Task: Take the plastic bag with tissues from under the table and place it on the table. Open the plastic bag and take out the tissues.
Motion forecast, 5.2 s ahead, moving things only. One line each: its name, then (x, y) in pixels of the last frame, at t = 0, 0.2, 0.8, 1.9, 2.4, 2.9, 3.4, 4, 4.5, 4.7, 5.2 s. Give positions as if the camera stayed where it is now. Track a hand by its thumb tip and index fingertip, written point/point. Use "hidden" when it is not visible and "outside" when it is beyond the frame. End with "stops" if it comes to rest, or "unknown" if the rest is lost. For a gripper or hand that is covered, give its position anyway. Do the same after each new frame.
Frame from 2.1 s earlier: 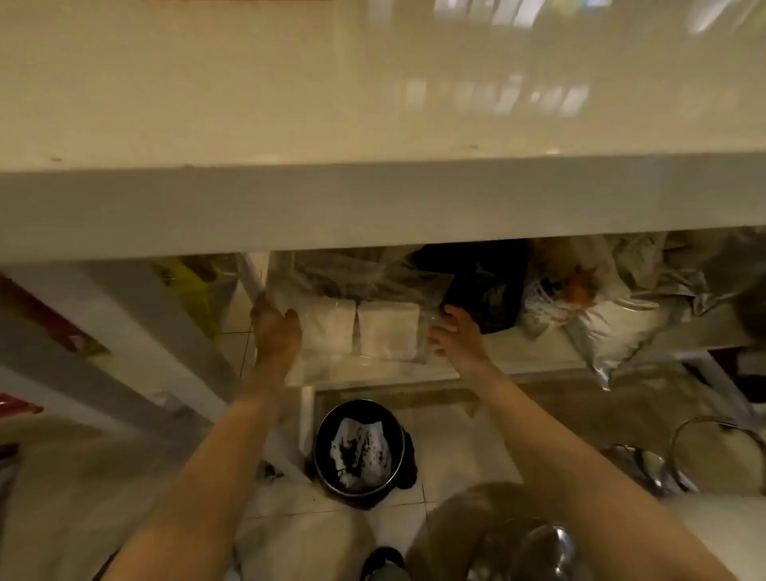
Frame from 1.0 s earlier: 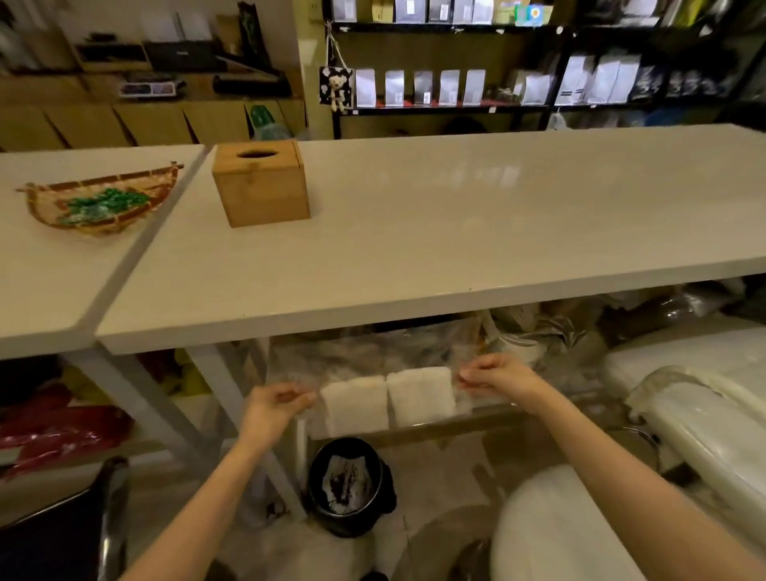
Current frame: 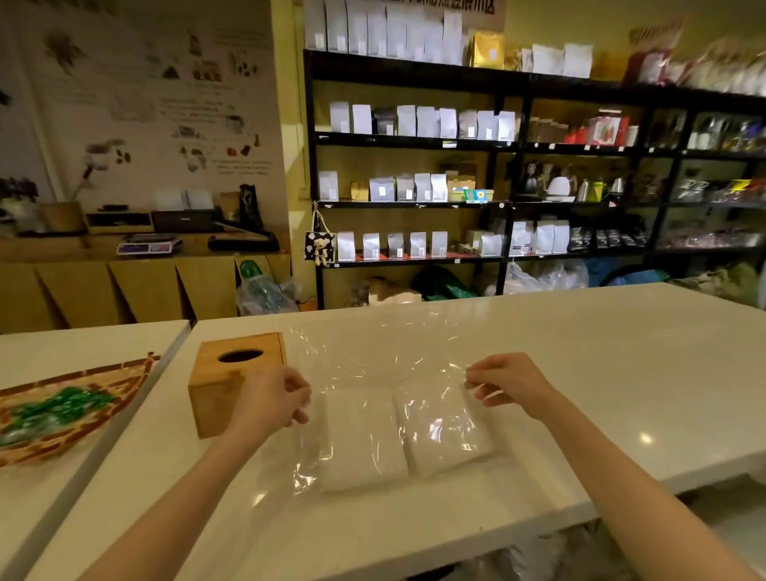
clear plastic bag: (389, 401) (383, 409) (389, 418) (390, 410) (381, 437) (388, 440) (402, 467) (381, 418) stops
white tissue stack: (359, 438) (357, 432) (357, 440) (356, 433) (359, 438) (360, 432) (359, 415) (354, 392) stops
white tissue stack: (443, 424) (433, 417) (431, 417) (432, 410) (434, 420) (423, 408) (421, 407) (414, 369) stops
left hand: (307, 391)/(311, 394) (304, 387)/(309, 396) (336, 357)/(327, 360) (396, 360)/(386, 384) (364, 383)/(368, 387) (382, 397)/(387, 396) (391, 446)/(377, 402) (382, 383)/(368, 335) (261, 374)/(228, 330) (250, 376)/(216, 338) (229, 355)/(218, 337)
right hand: (469, 378)/(468, 377) (455, 381)/(456, 381) (448, 383)/(449, 387) (452, 348)/(452, 344) (387, 413)/(379, 400) (452, 477)/(438, 475) (431, 437)/(425, 403) (395, 389)/(397, 352) (256, 375)/(265, 333) (256, 380)/(259, 334) (245, 352)/(260, 350)

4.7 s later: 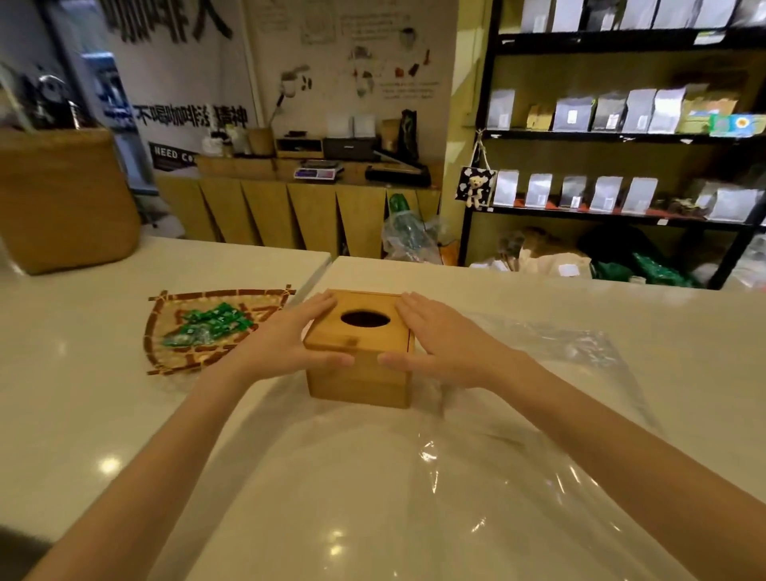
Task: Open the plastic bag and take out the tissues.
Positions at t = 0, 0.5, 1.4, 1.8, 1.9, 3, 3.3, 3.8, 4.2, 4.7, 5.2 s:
clear plastic bag: (527, 443) (527, 443) (527, 443) (559, 460) (571, 463) (589, 457) (577, 456) (565, 453) (574, 448) (578, 451) (550, 424)
white tissue stack: (485, 395) (485, 395) (485, 395) (485, 395) (485, 395) (485, 395) (512, 414) (536, 443) outside outside (591, 407)
wooden tissue box lid: (363, 320) (361, 309) (374, 259) (372, 267) stops
left hand: (366, 358)/(343, 291) (349, 320)/(345, 289) (425, 276)/(418, 242) (555, 481)/(546, 471) (584, 519)/(576, 500) (653, 493)/(666, 495) (519, 360)/(519, 348) (492, 375)/(491, 359) (527, 422)/(510, 365) (517, 420)/(507, 372) (573, 369)/(572, 370)
right hand: (376, 357)/(389, 296) (368, 321)/(388, 315) (452, 325)/(487, 314) (481, 382)/(503, 348) (487, 389)/(501, 349) (611, 545)/(572, 494) (531, 446)/(531, 390) (555, 513)/(526, 436) outside outside (643, 393)/(618, 383)

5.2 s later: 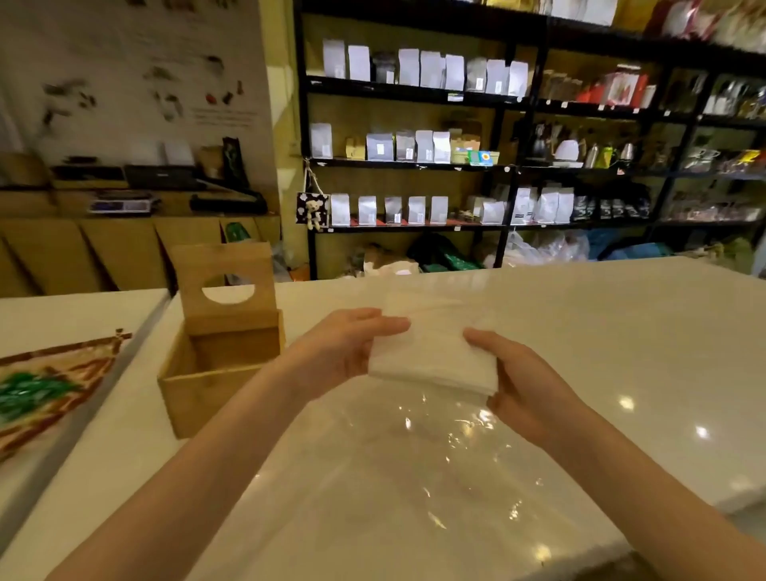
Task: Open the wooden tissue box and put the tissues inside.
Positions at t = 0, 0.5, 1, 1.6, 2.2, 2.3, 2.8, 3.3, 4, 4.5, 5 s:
white tissue stack: (433, 357) (246, 348) (230, 346) (235, 360) (239, 366) (238, 367) (237, 370) (234, 369) (245, 358) stops
left hand: (414, 325)/(415, 330) (221, 297)/(218, 307) (199, 296)/(195, 313) (210, 327)/(198, 343) (212, 337)/(192, 337) (201, 336)/(190, 336) (198, 370)/(202, 352) (187, 366)/(196, 356) (523, 409)/(525, 371) (518, 415)/(515, 413) (459, 338)/(455, 315)
right hand: (458, 331)/(443, 329) (278, 306)/(272, 312) (261, 303)/(270, 311) (264, 322)/(268, 325) (273, 327)/(272, 326) (271, 324)/(270, 322) (272, 366)/(275, 350) (271, 366)/(278, 356) (535, 387)/(522, 381) (551, 454)/(531, 452) (448, 382)/(440, 346)

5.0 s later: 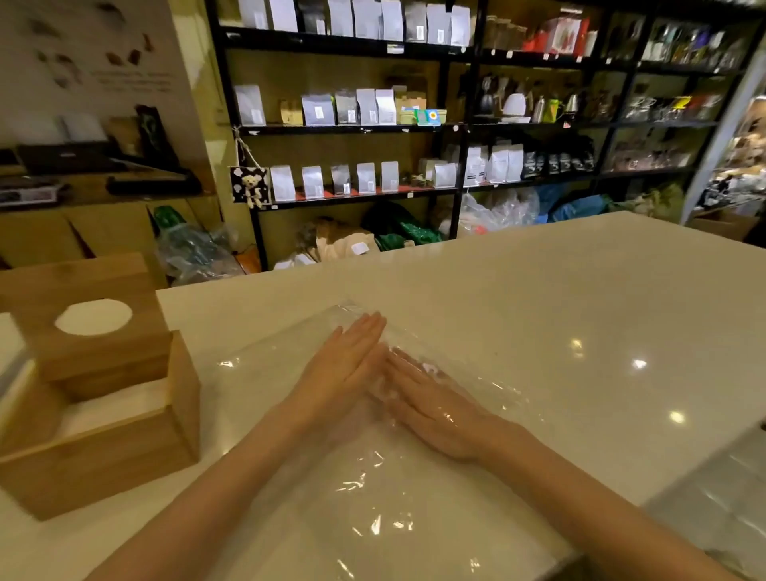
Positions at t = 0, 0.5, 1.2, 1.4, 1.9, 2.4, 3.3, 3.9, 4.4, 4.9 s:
clear plastic bag: (365, 431) (361, 428) (355, 423) (361, 422) (377, 425) (309, 401) stops
white tissue stack: (389, 353) (384, 362) (471, 500) (486, 530) (535, 441) (322, 377) (94, 372) (103, 389) (111, 386) (115, 388)
left hand: (390, 345)/(389, 314) (342, 352)/(356, 333) (362, 390)/(366, 352) (374, 383)/(367, 347) (368, 365)/(363, 335) (285, 373)/(300, 362) (44, 351)/(59, 358) (55, 359)/(59, 370) (59, 368)/(61, 384) (66, 377)/(54, 398)
right hand: (383, 396)/(376, 350) (371, 400)/(368, 359) outside/(449, 493) outside/(477, 540) (580, 460)/(565, 432) (342, 366)/(331, 355) (134, 337)/(130, 345) (141, 345)/(155, 350) (148, 336)/(169, 348) (147, 343)/(159, 344)

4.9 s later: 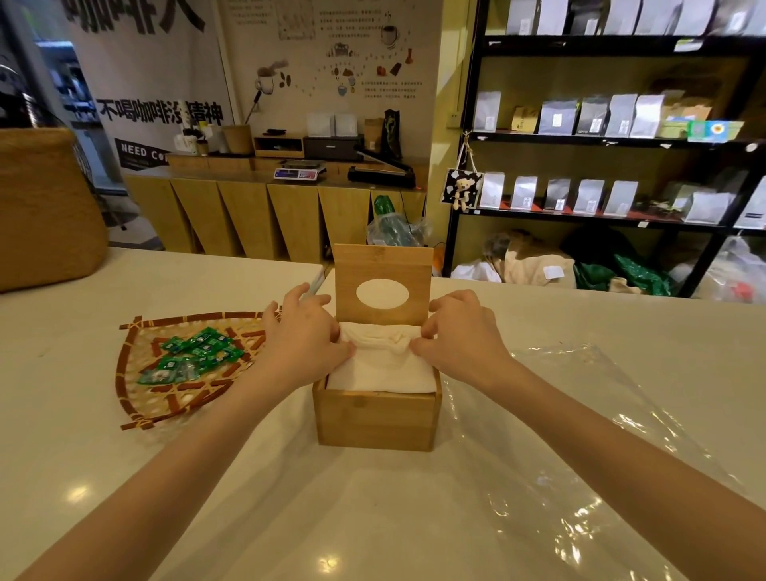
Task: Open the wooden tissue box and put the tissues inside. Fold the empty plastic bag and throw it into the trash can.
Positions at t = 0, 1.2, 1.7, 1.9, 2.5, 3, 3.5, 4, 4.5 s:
clear plastic bag: (569, 461) (569, 461) (569, 461) (569, 461) (569, 461) (569, 461) (569, 461) (569, 461) (593, 517)
white tissue stack: (382, 359) (382, 369) (382, 369) (379, 371) (381, 372) (379, 375) (379, 375) hidden hidden
wooden tissue box lid: (383, 291) (383, 291) (383, 291) (383, 291) (383, 291) (385, 294) (377, 341) (386, 351) (377, 355)
left hand: (354, 337)/(341, 349) (359, 353)/(357, 343) (346, 375)/(353, 346) (334, 375)/(353, 347) (352, 365)/(360, 351) (360, 295)/(360, 237) (358, 355)/(374, 324) (410, 391)/(405, 365) (529, 474)/(479, 455)
right hand: (413, 330)/(417, 332) (408, 371)/(401, 354) (421, 386)/(419, 371) (419, 393)/(430, 389) (409, 376)/(422, 362) (414, 285)/(414, 256) (401, 366)/(389, 350) (430, 388)/(413, 350) (669, 451)/(707, 460)

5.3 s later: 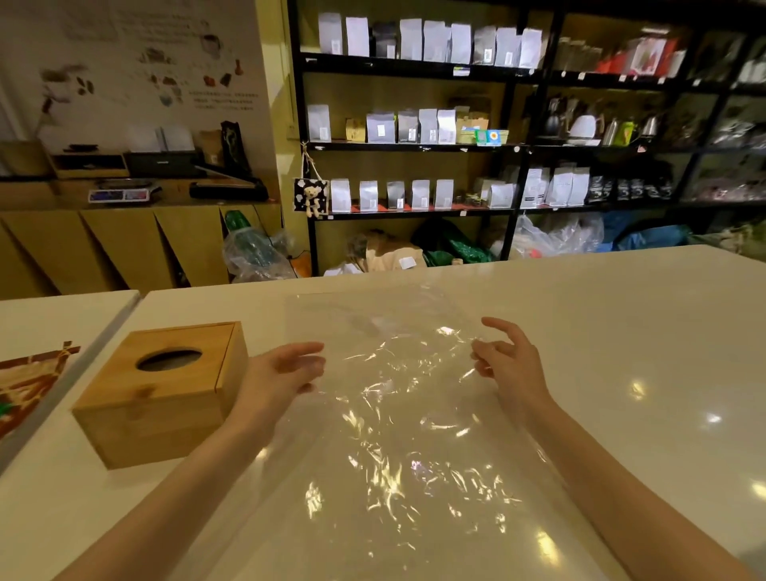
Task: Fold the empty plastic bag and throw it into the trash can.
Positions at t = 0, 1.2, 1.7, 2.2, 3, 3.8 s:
clear plastic bag: (401, 413) (390, 371) (392, 304) (388, 364) outside outside
left hand: (321, 365)/(318, 338) (346, 292)/(351, 282) (230, 246)/(339, 288) (334, 342)/(346, 309) outside outside
right hand: (474, 344)/(478, 322) (418, 293)/(406, 289) (457, 236)/(441, 231) (434, 318)/(422, 316) outside outside

